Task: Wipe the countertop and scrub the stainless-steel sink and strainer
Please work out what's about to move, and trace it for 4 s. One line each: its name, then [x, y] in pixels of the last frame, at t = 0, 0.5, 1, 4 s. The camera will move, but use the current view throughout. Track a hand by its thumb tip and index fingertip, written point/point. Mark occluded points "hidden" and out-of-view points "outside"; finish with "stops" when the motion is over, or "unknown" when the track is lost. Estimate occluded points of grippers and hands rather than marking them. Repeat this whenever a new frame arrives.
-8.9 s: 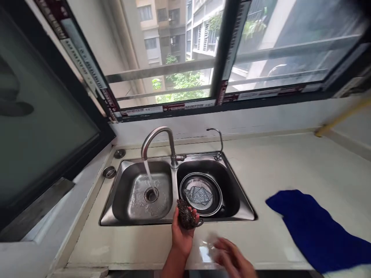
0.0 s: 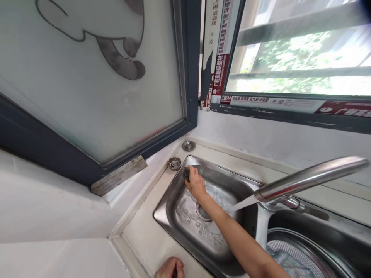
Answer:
steel wool scrubber: [187, 174] [183, 167] hidden hidden
metal sink strainer basket: [174, 164] [175, 162] [202, 199] [223, 200]
right hand: [189, 179]/[187, 168] [183, 173]/[178, 166] [207, 214]/[203, 206] [222, 211]/[223, 205]

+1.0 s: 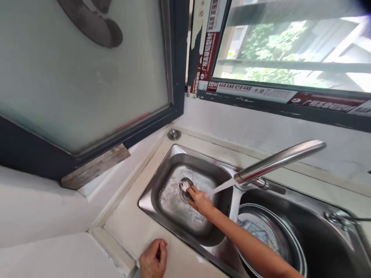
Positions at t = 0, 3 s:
metal sink strainer basket: [186, 186] [204, 186]
right hand: [190, 199]/[187, 192] [204, 196]/[204, 190]

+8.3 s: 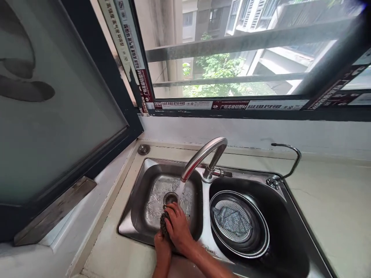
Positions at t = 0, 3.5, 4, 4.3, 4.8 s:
steel wool scrubber: [165, 224] [186, 211] [182, 204] [183, 200] [181, 201]
metal sink strainer basket: [164, 229] [169, 199] [176, 207] [177, 205] [173, 200]
left hand: [170, 223]/[172, 229] [165, 201]/[167, 204] [177, 205]/[178, 206] [176, 206]/[177, 207] [173, 203]/[174, 204]
right hand: [168, 219]/[164, 211] [185, 212]/[183, 207] [185, 205]/[184, 199] [184, 195]/[183, 192] [181, 203]/[179, 200]

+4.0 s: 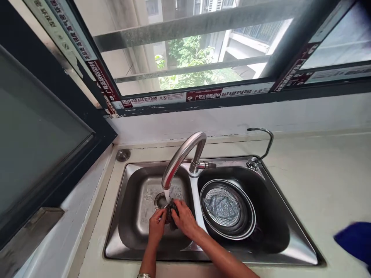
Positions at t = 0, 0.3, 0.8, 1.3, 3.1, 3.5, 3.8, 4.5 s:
steel wool scrubber: [173, 208] [174, 202] [171, 204] [177, 207] hidden [174, 208] [162, 208] [166, 208]
metal sink strainer basket: [166, 214] [167, 212] [162, 207] [162, 209] [154, 229] [149, 231] [152, 231] hidden
left hand: [167, 212]/[168, 212] [166, 214]/[167, 213] [163, 211]/[164, 211] [164, 211]/[159, 205] [151, 216]/[157, 204] [146, 216]/[152, 203] [152, 215]/[155, 212] unknown
right hand: [176, 210]/[173, 203] [174, 198]/[172, 195] [171, 206]/[169, 204] [180, 204]/[178, 199] [168, 195]/[165, 194] [175, 206]/[172, 201] [164, 202]/[160, 199] [170, 203]/[167, 201]

